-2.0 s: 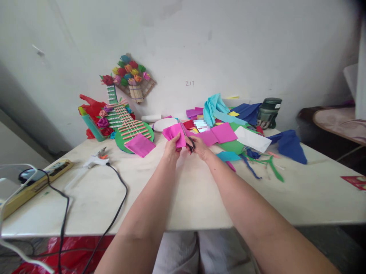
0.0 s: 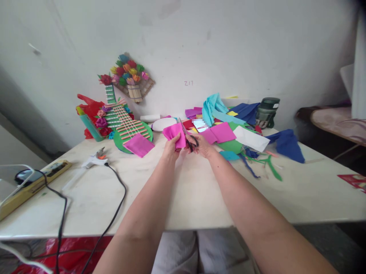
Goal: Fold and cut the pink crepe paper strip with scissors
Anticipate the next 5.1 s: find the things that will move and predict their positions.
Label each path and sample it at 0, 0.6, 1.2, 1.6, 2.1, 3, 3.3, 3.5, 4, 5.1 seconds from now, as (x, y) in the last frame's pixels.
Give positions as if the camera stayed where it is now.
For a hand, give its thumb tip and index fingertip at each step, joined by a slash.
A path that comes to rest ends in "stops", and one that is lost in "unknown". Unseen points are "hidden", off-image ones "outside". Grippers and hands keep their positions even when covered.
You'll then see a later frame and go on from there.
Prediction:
black-handled scissors: (188, 139) (189, 137) (189, 138) (189, 137) (190, 136) (189, 136) (189, 136) (190, 136) (189, 137) (190, 155)
left hand: (181, 133)/(179, 136) (182, 133)/(180, 137) (182, 134)/(180, 137) (181, 133)/(180, 136) (183, 134)/(181, 137) (183, 135)/(182, 137) (182, 135)/(181, 137) (182, 135)/(182, 136) (175, 133)/(174, 134) (187, 139)/(184, 138)

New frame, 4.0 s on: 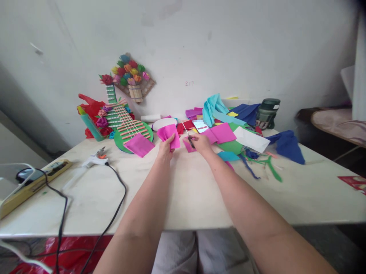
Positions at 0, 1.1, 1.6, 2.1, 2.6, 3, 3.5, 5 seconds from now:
black-handled scissors: (189, 138) (190, 156) stops
pink crepe paper square: (169, 135) (180, 139) (182, 140) stops
folded pink crepe paper piece: hidden hidden (171, 142) (170, 144) (170, 143) (166, 145) (166, 146) (133, 143)
left hand: (176, 133)/(174, 134) (187, 140)/(184, 138) (178, 138)/(177, 140) (177, 140)/(177, 142) (178, 136)/(176, 141) (172, 138)/(171, 141) (173, 139)/(171, 142) unknown
right hand: (184, 139)/(187, 139) (186, 136)/(190, 143) (189, 136)/(194, 143) (186, 136)/(189, 141) (189, 135)/(195, 144) stops

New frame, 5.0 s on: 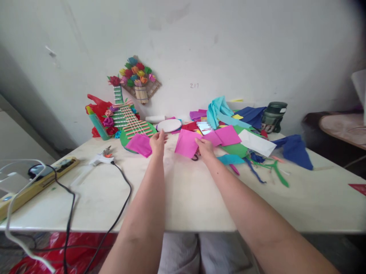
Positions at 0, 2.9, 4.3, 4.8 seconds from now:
black-handled scissors: (195, 158) (195, 158) (190, 152) (190, 153)
pink crepe paper square: (188, 144) (190, 143) (176, 139) (174, 137)
right hand: (195, 138)/(198, 145) (199, 139)/(200, 144) (192, 156)/(188, 151) (193, 154)/(186, 148)

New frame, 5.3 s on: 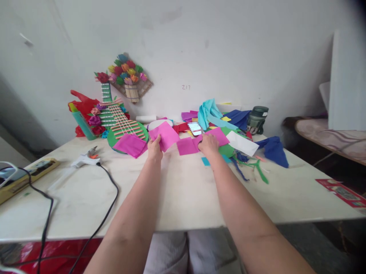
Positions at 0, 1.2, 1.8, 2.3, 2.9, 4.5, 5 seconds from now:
black-handled scissors: (204, 136) (208, 150) stops
pink crepe paper square: (164, 136) (165, 136) (172, 140) (179, 143) (180, 147) (176, 149) (176, 150)
left hand: (161, 134)/(159, 134) (163, 133)/(161, 134) (169, 135)/(168, 136) (163, 144)/(160, 145) (168, 148)/(164, 147) (170, 141)/(168, 146) (169, 145)/(167, 147)
right hand: (201, 143)/(201, 137) (186, 143)/(186, 144) (190, 132)/(183, 140) (187, 142)/(189, 145) (190, 144)/(188, 147) (183, 146)/(185, 149) (182, 146)/(185, 149)

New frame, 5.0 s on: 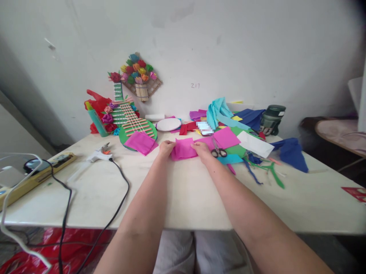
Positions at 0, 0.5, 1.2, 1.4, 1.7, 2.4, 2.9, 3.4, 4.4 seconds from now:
left hand: (178, 144)/(175, 146) (177, 145)/(173, 146) (176, 148)/(170, 145) (175, 148)/(170, 140) (175, 148)/(170, 135) (175, 151)/(178, 145) stops
right hand: (191, 145)/(193, 148) (191, 145)/(192, 148) (191, 146)/(191, 148) (191, 147)/(191, 148) (191, 146)/(191, 148) (191, 147)/(191, 148) (191, 147)/(191, 148) (192, 148)/(191, 147) (180, 149)/(178, 144)

